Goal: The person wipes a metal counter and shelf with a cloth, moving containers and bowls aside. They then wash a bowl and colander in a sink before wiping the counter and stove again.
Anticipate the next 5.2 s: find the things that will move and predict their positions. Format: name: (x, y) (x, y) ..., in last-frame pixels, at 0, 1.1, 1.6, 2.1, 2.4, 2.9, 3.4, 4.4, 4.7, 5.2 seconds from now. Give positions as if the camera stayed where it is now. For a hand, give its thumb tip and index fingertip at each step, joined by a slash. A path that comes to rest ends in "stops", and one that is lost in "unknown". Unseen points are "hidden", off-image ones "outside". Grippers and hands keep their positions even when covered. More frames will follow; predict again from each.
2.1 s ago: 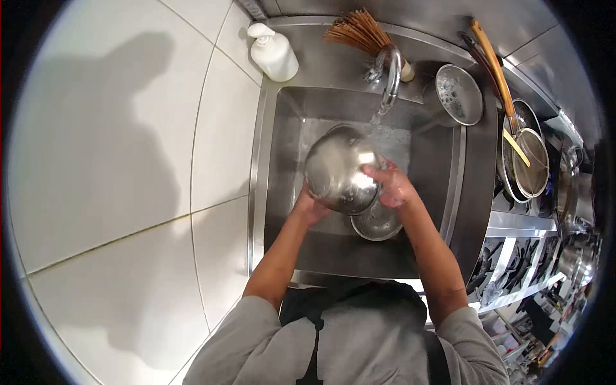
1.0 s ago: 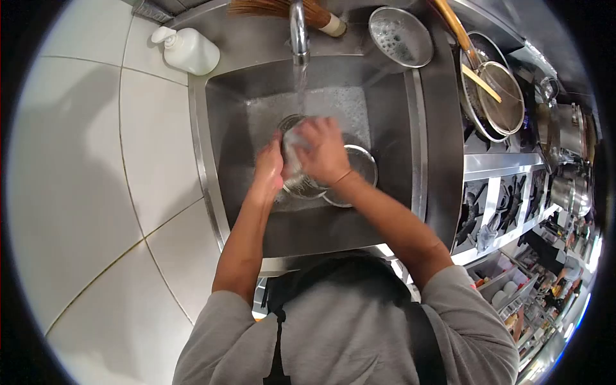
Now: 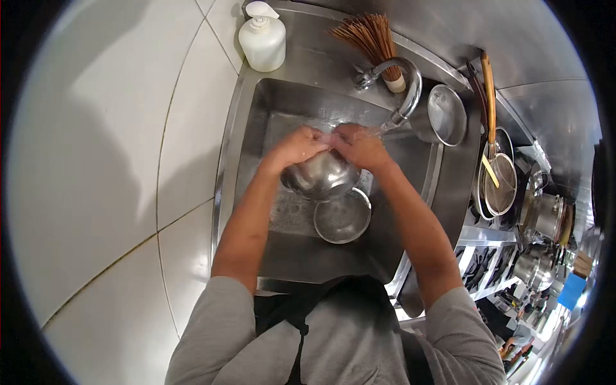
stainless steel mixing bowl: (321, 171) (350, 145) (339, 164) (343, 158) (339, 182) (310, 169) (361, 159) (364, 167) (390, 185) (375, 261)
left hand: (331, 144)/(324, 147) (338, 172)/(324, 138) (314, 176)/(313, 176) (318, 179)/(315, 173) (319, 192)/(315, 176) (281, 181)/(281, 182) (339, 145)/(342, 136) (284, 240)/(283, 231) (254, 293)/(251, 286) (253, 289)/(240, 273)
right hand: (332, 132)/(342, 136) (386, 136)/(372, 136) (319, 150)/(313, 152) (334, 162)/(331, 168) (334, 118)/(328, 124) (359, 189)/(355, 171) (355, 144)/(353, 133) (378, 211)/(389, 203) (393, 229)/(410, 222) (395, 285)/(404, 276)

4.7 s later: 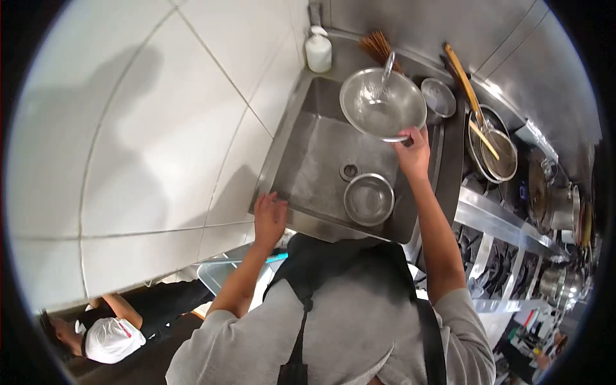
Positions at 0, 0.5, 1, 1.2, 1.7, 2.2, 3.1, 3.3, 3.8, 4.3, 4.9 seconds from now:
stainless steel mixing bowl: (383, 104) (386, 182) (326, 138) (365, 110) (384, 112) (370, 96) (374, 113) (376, 109) (376, 130) (373, 97) (368, 129)
left hand: (284, 208)/(283, 204) (283, 212)/(276, 196) (297, 131)/(296, 118) (298, 124)/(299, 114) (289, 184)/(284, 179) (294, 173)/(291, 166) stops
right hand: (393, 140)/(403, 133) (406, 212)/(413, 200) (342, 154)/(355, 139) (376, 130)/(391, 119) (394, 141)/(406, 134) (386, 111)/(404, 114) (378, 150)/(391, 143) (382, 148)/(395, 140) (386, 169)/(396, 162) (392, 116)/(409, 117) (376, 161)/(391, 154)

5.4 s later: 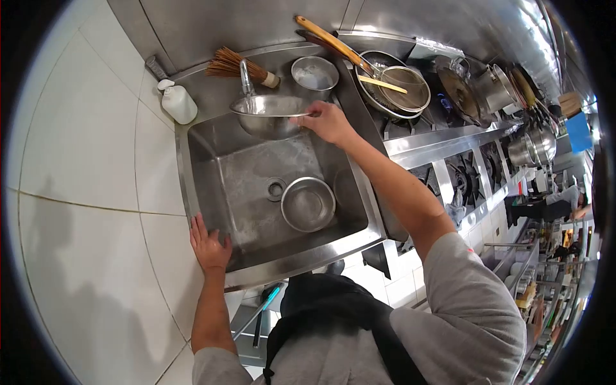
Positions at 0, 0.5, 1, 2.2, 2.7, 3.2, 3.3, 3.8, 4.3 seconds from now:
stainless steel mixing bowl: (271, 115) (282, 148) (304, 195) (265, 144) (268, 146) (268, 150) (261, 149) (233, 226) (231, 226)
perforated steel colander: (308, 204) (308, 204) (308, 204) (308, 204) (308, 204) (308, 204) (309, 206) (262, 148) (234, 148)
left hand: (225, 238)/(218, 233) (227, 235)/(218, 232) (276, 279)/(262, 262) (266, 153)/(260, 158) (259, 130)/(244, 127) (261, 170)/(251, 164) (253, 178)/(239, 163) (230, 256)/(209, 237) (228, 254)/(208, 241)
right hand: (294, 126)/(308, 120) (296, 170)/(309, 167) (320, 228)/(331, 217) (237, 109)/(239, 109) (273, 116)/(269, 123) (311, 184)/(318, 186) (323, 206)/(329, 208) (270, 151)/(269, 146) (243, 126)/(244, 124)

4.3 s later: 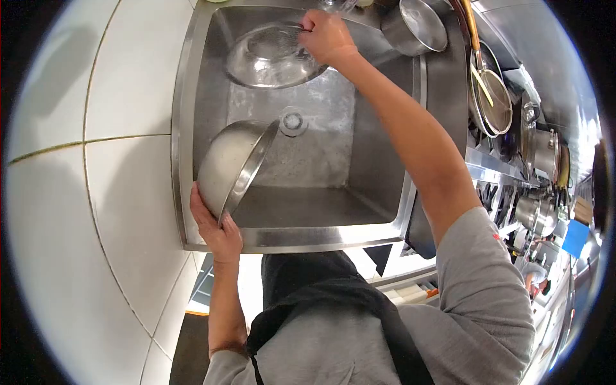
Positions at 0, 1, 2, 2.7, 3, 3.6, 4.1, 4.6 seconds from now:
stainless steel mixing bowl: (236, 168) (239, 170) (244, 119) (244, 136) (225, 150) (219, 115) (349, 201) (411, 336)
perforated steel colander: (276, 56) (341, 66) (290, 123) (243, 134) (221, 149) (205, 107) (327, 168) (410, 330)
chrome faucet handle: hidden hidden hidden hidden (364, 5) (432, 34) hidden hidden
left hand: (220, 210)/(196, 184) (223, 209)/(199, 182) (237, 167)/(216, 145) (223, 183)/(215, 176) (200, 191)/(194, 191) (190, 177)/(169, 153) (289, 257)/(291, 241) (403, 341)/(401, 337)
right hand: (305, 32)/(307, 30) (390, 58)/(403, 57) (328, 73)/(337, 68) (330, 31)/(318, 39) (312, 5)/outside (351, 209)/(378, 161) (413, 348)/(400, 356) (359, 356)/(353, 352)

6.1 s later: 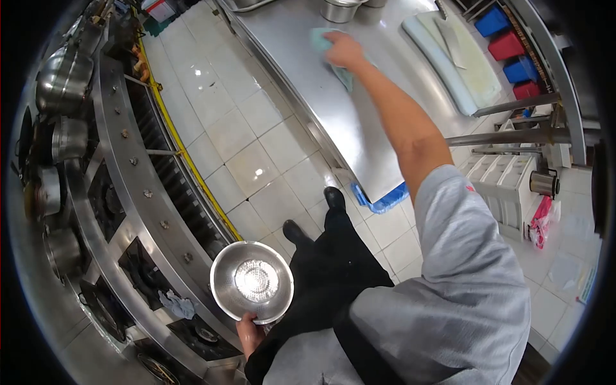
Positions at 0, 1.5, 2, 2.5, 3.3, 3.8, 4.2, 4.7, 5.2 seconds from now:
stainless steel mixing bowl: (251, 283) (388, 115) (432, 94) (448, 94) stops
perforated steel colander: (251, 282) (389, 114) (433, 93) (447, 93) stops
light green cloth: (333, 55) (472, 130) (477, 129) (389, 174) hidden hidden hidden hidden hidden
grey-blue rag: (177, 305) (177, 305) (177, 305) (177, 305) (178, 309) (174, 330) (227, 360) (186, 202) (296, 174)
left hand: (251, 313)/(253, 311) (353, 139)/(349, 130) (417, 105)/(404, 97) (331, 200)/(330, 188) (309, 343)/(311, 339) (341, 335)/(345, 328) (334, 339)/(338, 331) (335, 337)/(336, 332) (357, 314)/(358, 309)
right hand: (327, 51)/(325, 36) (474, 126)/(478, 124) (482, 122)/(485, 117) (409, 163)/(402, 148) (187, 316)/(178, 319) (175, 342)/(170, 334) (241, 364)/(240, 362) (175, 219)/(176, 209) (298, 181)/(298, 178)

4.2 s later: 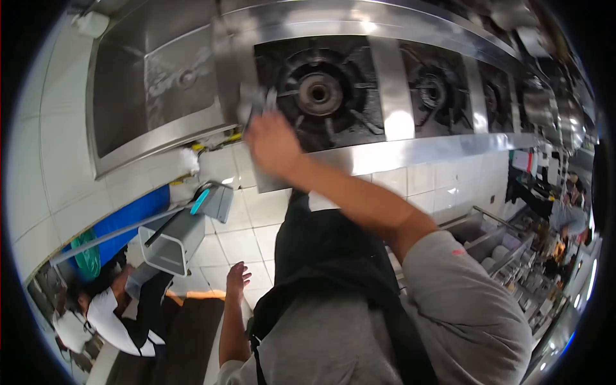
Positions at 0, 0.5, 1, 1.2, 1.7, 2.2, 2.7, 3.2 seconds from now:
grey-blue rag: (256, 104) (450, 186) (397, 253) (390, 252) (396, 251) (381, 272) (377, 286) (387, 264)
left hand: (240, 265)/(242, 263) (252, 275)/(250, 268) (273, 292)/(272, 288) (268, 291)/(266, 282) unknown
right hand: (253, 145)/(254, 140) (454, 179)/(455, 179) (396, 257)/(396, 254) (388, 259)/(391, 256) (394, 256)/(397, 252) (380, 275)/(386, 272) (378, 289)/(378, 289) (389, 266)/(394, 261)

